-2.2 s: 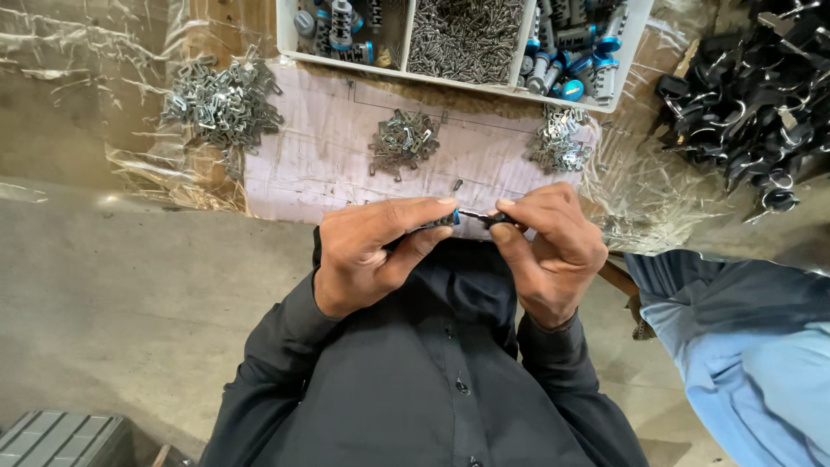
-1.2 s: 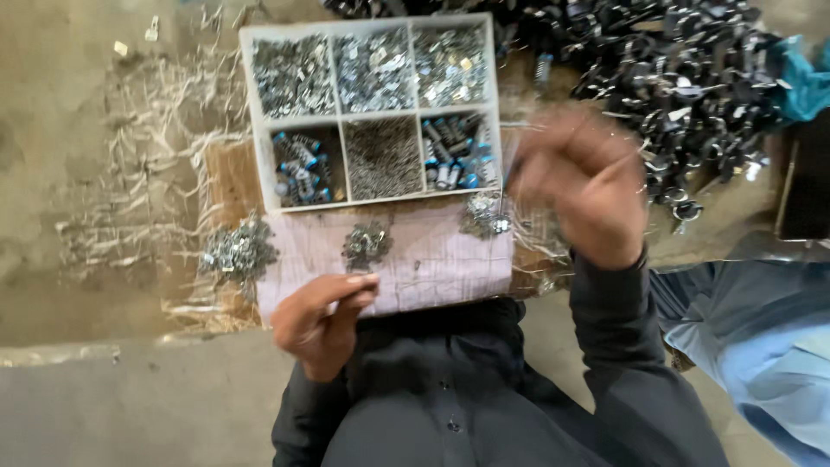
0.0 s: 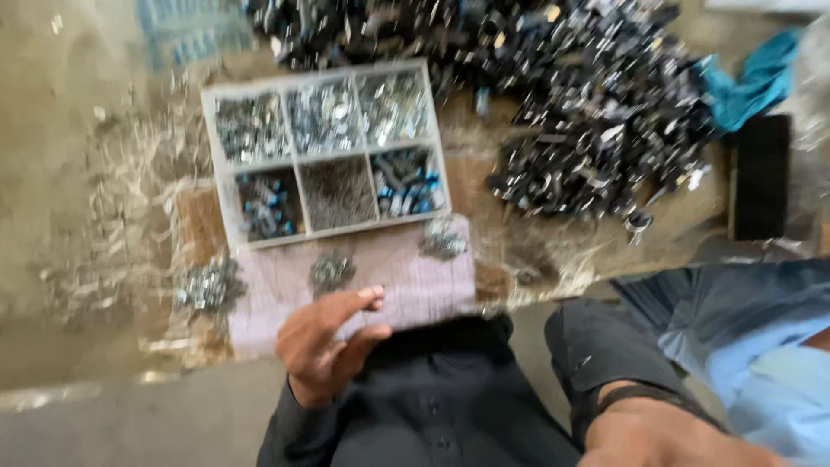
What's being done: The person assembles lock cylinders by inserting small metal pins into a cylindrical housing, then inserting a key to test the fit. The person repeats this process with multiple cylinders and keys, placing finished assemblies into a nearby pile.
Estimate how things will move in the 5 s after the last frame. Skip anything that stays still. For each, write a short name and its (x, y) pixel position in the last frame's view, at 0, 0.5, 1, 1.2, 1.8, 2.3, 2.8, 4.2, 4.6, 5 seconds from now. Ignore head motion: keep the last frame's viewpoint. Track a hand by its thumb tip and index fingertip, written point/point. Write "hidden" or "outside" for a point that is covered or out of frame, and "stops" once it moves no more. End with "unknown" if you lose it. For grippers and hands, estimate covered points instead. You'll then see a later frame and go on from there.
left hand: (389, 323)/(366, 292) (524, 432)/(496, 397) (479, 356)/(502, 377) (432, 345)/(445, 396) (430, 357)/(447, 394) outside/(367, 429) outside/(238, 395) (443, 198)/(442, 174) (439, 203)/(437, 181) (443, 223)/(441, 202)

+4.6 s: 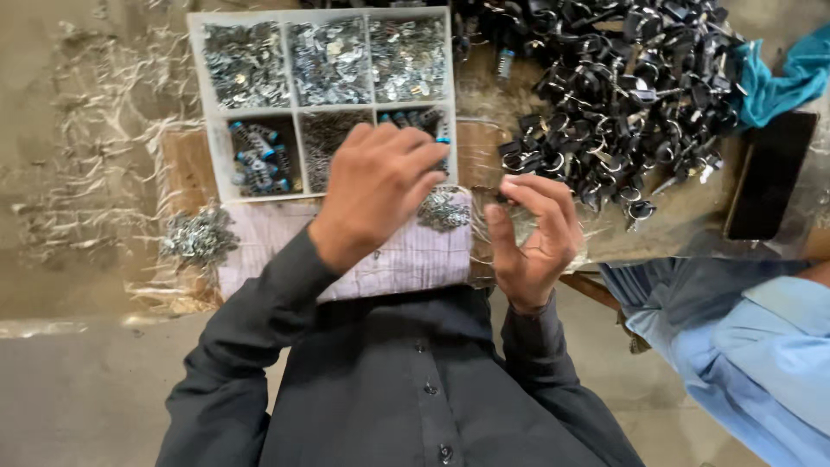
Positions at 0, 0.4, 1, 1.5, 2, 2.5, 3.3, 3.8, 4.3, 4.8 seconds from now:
blue-capped lock cylinder: hidden hidden (416, 235) (372, 227) (301, 160) (304, 162) (313, 164) (308, 163) (306, 162) (315, 166)
left hand: (438, 178)/(439, 154) (442, 206)/(442, 185) (408, 244)/(400, 213) (375, 236)/(348, 202) (311, 175)/(289, 143) (320, 172)/(296, 135) (324, 176)/(295, 143) (317, 182)/(290, 148) (320, 176)/(293, 143) (327, 182)/(297, 143)
right hand: (490, 206)/(506, 188) (468, 231)/(484, 205) (425, 244)/(430, 227) (391, 238)/(397, 215) (341, 144)/(345, 130) (334, 133)/(342, 124) (330, 151)/(343, 150) (327, 149)/(333, 128) (344, 138)/(343, 130) (336, 165)/(336, 158)

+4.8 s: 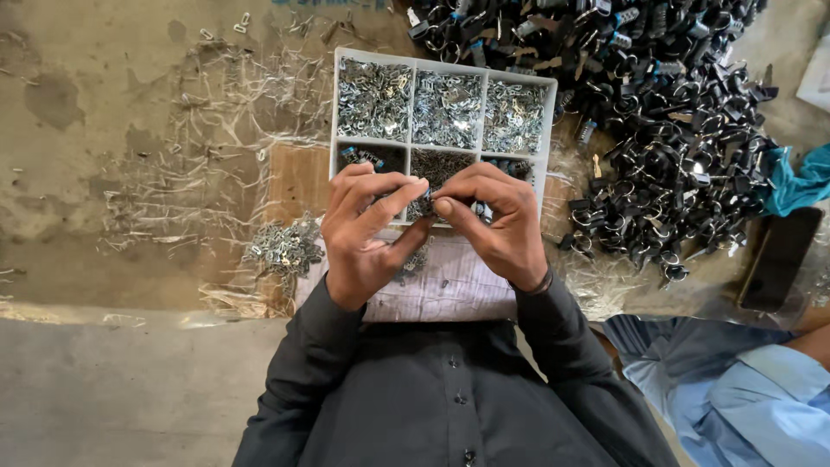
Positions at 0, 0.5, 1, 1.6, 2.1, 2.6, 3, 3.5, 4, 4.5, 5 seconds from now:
right hand: (439, 205)/(439, 198) (439, 209)/(438, 201) (439, 177)/(444, 168) (444, 209)/(443, 203) (445, 213)/(443, 204) (447, 212)/(447, 203) (448, 213)/(448, 205) (434, 190)/(436, 172) (437, 208)/(442, 201) (441, 203)/(442, 191) (443, 198)/(449, 185)

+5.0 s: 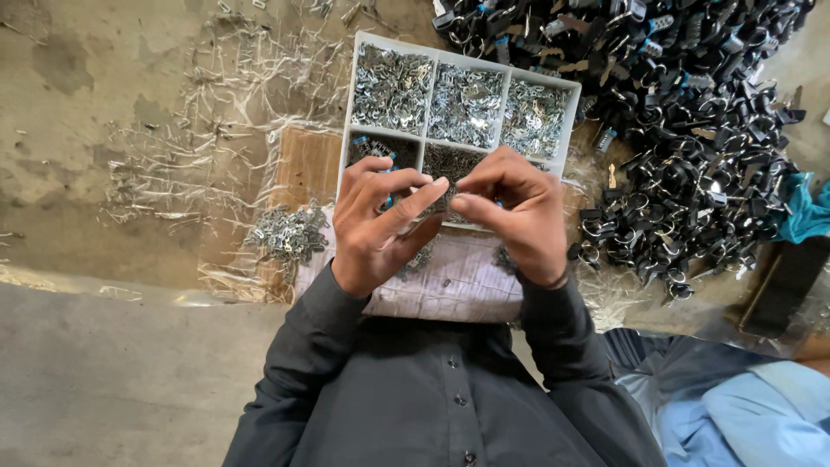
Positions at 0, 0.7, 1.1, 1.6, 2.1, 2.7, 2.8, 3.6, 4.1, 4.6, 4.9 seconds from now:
blue-capped lock cylinder: (441, 200) (439, 196) (438, 197) (441, 199) (431, 213) (463, 344) (451, 339) (508, 364) (506, 352) stops
left hand: (438, 211)/(441, 182) (440, 210)/(439, 178) (442, 209)/(437, 176) (441, 213)/(441, 179) (437, 224)/(428, 198) (468, 351)/(462, 326) (464, 353)/(454, 323) (504, 372)/(517, 350) (497, 363)/(515, 337) (498, 361)/(511, 337) (495, 359)/(509, 340)
right hand: (452, 198)/(459, 185) (454, 169)/(459, 163) (460, 183)/(463, 186) (452, 193)/(455, 188) (444, 230)/(455, 195) (475, 317)/(491, 303) (488, 311)/(514, 299) (541, 283)/(550, 281) (538, 333)/(550, 342) (516, 344)/(519, 352) (508, 354)/(513, 339)

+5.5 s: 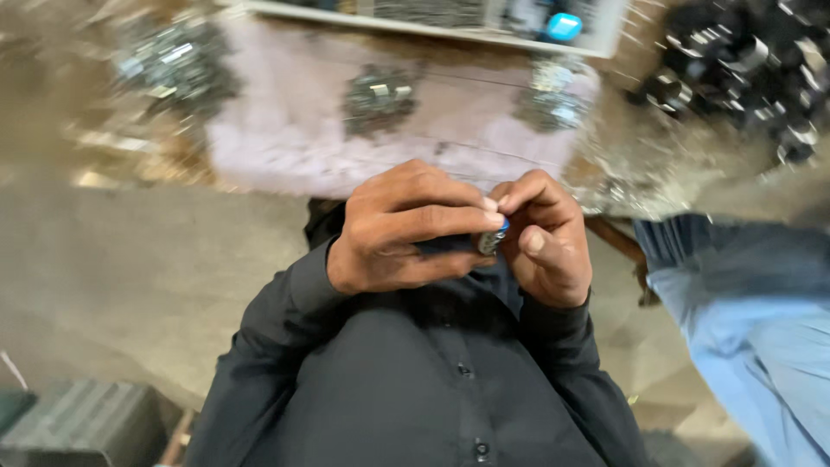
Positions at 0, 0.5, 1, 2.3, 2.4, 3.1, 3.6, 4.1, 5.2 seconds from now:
blue-capped lock cylinder: (492, 236) (180, 235) (244, 207) (261, 189) (269, 189) (382, 220) (451, 225) (467, 229) (478, 228)
small metal wafer: hidden hidden hidden hidden hidden hidden (465, 222) (487, 229) hidden
left hand: (482, 250)/(487, 219) (227, 248)/(144, 221) (275, 219)/(204, 188) (289, 207)/(230, 171) (294, 210)/(236, 173) (392, 240)/(367, 198) (450, 241)/(451, 201) (461, 245)/(469, 199) (478, 248)/(486, 213)
right hand: (509, 231)/(500, 206) (274, 177)/(268, 86) (272, 188)/(266, 84) (347, 204)/(336, 192) (352, 205)/(330, 193) (446, 211)/(449, 208) (464, 223)/(476, 224) (482, 223)/(519, 227) (492, 233)/(510, 202)

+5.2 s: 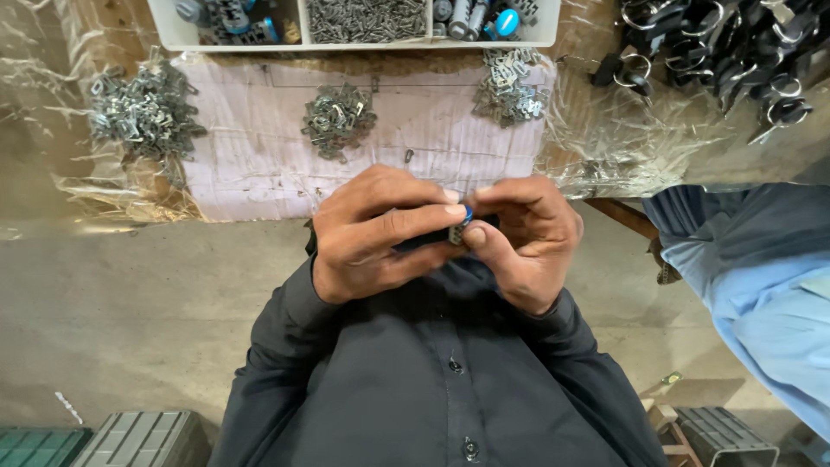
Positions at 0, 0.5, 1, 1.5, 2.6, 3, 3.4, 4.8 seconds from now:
blue-capped lock cylinder: (459, 226) (305, 226) (347, 232) (349, 226) (411, 243) (423, 236) (429, 235) (228, 230)
left hand: (460, 246)/(457, 211) (336, 252)/(283, 209) (366, 252)/(325, 211) (364, 245)/(326, 206) (415, 264)/(397, 219) (430, 258)/(412, 213) (435, 257)/(418, 213) (265, 254)/(195, 222)
right hand: (476, 228)/(491, 195) (373, 210)/(390, 144) (380, 215)/(380, 184) (385, 211)/(381, 185) (428, 265)/(427, 255) (452, 232)/(463, 224) (447, 241)/(458, 231) (289, 211)/(267, 162)

